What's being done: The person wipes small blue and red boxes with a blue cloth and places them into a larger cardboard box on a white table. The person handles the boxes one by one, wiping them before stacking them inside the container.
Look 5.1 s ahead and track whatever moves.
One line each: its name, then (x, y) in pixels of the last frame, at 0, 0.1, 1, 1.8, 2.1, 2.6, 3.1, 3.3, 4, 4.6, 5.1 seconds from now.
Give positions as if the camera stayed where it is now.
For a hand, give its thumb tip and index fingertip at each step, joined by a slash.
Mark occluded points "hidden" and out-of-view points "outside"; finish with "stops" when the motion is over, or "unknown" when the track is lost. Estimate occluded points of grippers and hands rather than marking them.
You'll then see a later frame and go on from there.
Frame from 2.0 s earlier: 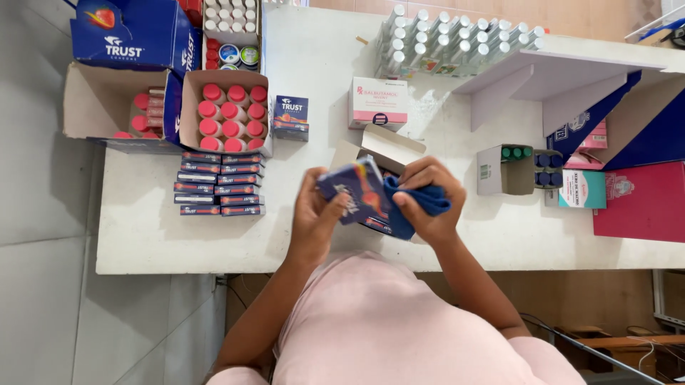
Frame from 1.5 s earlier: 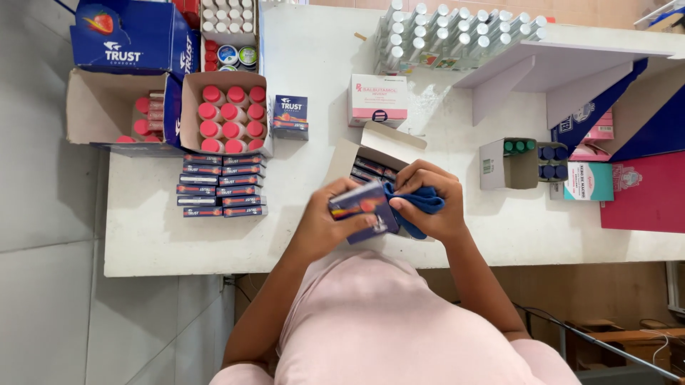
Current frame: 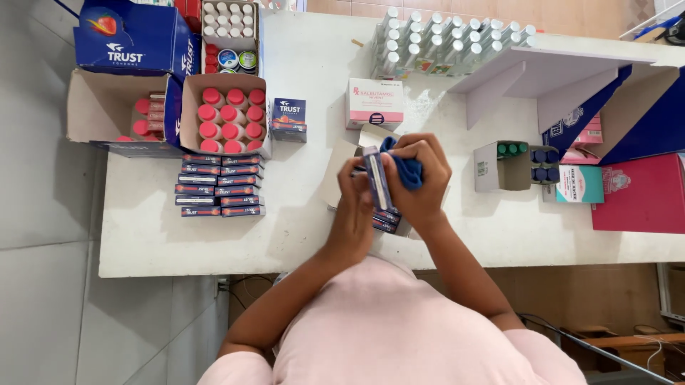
blue cloth: (405, 169) (396, 188) (422, 187) (400, 184) (411, 184) (403, 197) (403, 195) (405, 194) (384, 222) (409, 166) (392, 200)
small blue and red Trust box: (377, 180) (363, 172) (366, 186) (371, 194) (367, 176) (366, 189) hidden hidden hidden hidden hidden
small blue and red Trust box: (289, 113) (289, 113) (289, 113) (289, 113) (289, 113) (289, 113) (289, 113) (289, 113) (284, 116) (337, 149) (364, 161)
left hand: (365, 192)/(366, 161) (346, 176)/(359, 156) (372, 217)/(364, 159) (386, 219)/(358, 177) (373, 204)/(351, 164) (335, 205)/(324, 157) (341, 205)/(324, 175) (342, 205)/(324, 174) (290, 141)/(293, 125) (339, 169)/(331, 152) (361, 186)/(352, 181)
right hand: (385, 151)/(398, 153) (376, 168)/(390, 169) (395, 182)/(411, 174) (376, 182)/(389, 176) (383, 195)/(396, 184) (380, 199)/(385, 183) (355, 202)/(365, 193) (363, 204)/(370, 189) (357, 217)/(369, 210) (379, 165)/(387, 146) (360, 192)/(381, 189)

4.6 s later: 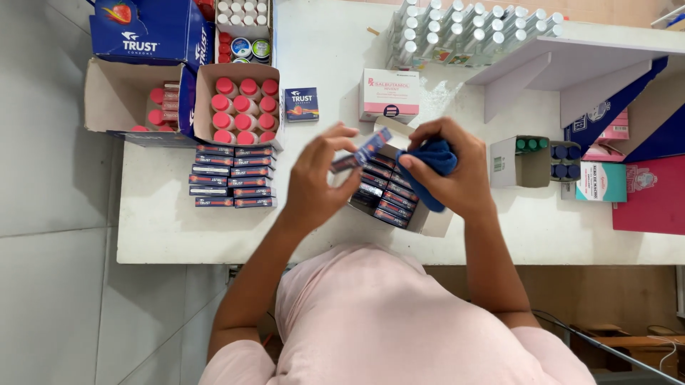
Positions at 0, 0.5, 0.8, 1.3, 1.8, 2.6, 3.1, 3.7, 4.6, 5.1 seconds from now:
blue cloth: (430, 168) (412, 203) (436, 194) (497, 252) (478, 254) (440, 191) (446, 208) (417, 219) (426, 215) (458, 200)
small blue and red Trust box: (361, 152) (388, 164) (409, 198) (480, 226) (485, 224) (408, 193) (418, 205) (403, 185) (390, 181) (405, 195)
left hand: (357, 168)/(350, 151) (379, 187)/(371, 182) (391, 205)/(386, 199) (466, 237)/(475, 208) (444, 200)/(474, 190) (391, 189)/(405, 156) (425, 220)/(416, 168) (383, 189)/(402, 160) (362, 172)/(398, 169) (389, 176)/(403, 165)
right hand: (400, 165)/(409, 146) (379, 194)/(401, 191) (411, 186)/(429, 184) (471, 236)/(496, 235) (444, 250)/(478, 239) (414, 175)/(435, 172) (422, 193)/(440, 190) (395, 209)/(415, 204) (401, 199)/(419, 196) (438, 182)/(455, 182)

